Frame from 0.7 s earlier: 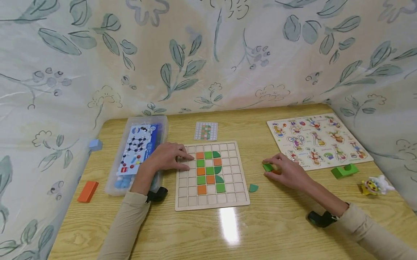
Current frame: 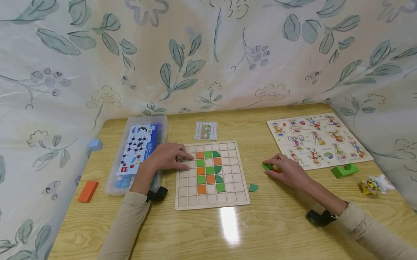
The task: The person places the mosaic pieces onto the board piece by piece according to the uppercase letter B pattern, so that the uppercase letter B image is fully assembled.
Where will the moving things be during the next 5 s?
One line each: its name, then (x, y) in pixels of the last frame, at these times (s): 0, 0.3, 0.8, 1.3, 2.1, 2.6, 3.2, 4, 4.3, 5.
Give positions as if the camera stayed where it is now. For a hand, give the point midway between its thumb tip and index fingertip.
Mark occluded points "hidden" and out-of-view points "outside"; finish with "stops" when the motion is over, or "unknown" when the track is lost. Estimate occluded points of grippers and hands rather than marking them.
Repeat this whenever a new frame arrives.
light green square tile: (268, 167) (267, 167) (267, 167) (244, 175) (201, 199) stops
right hand: (266, 169) (266, 169) (266, 170) (244, 178) (201, 202) (204, 203) (210, 206) (273, 170) (277, 170) (275, 176)

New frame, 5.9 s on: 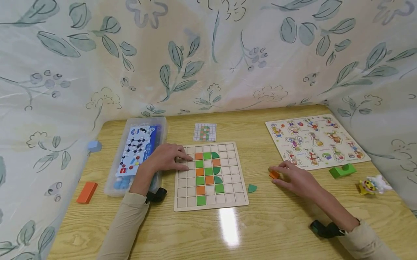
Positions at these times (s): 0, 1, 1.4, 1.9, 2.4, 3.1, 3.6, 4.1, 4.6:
orange square tile: (274, 175) (269, 173) (234, 190) (212, 201) stops
dark green quarter-circle tile: (252, 188) (252, 188) (252, 188) (252, 188) (252, 188) (252, 188) (252, 189) (251, 189) (238, 192)
right hand: (274, 176) (268, 177) (234, 193) (211, 205) (212, 204) (245, 187) (251, 191) (251, 191) (238, 196)

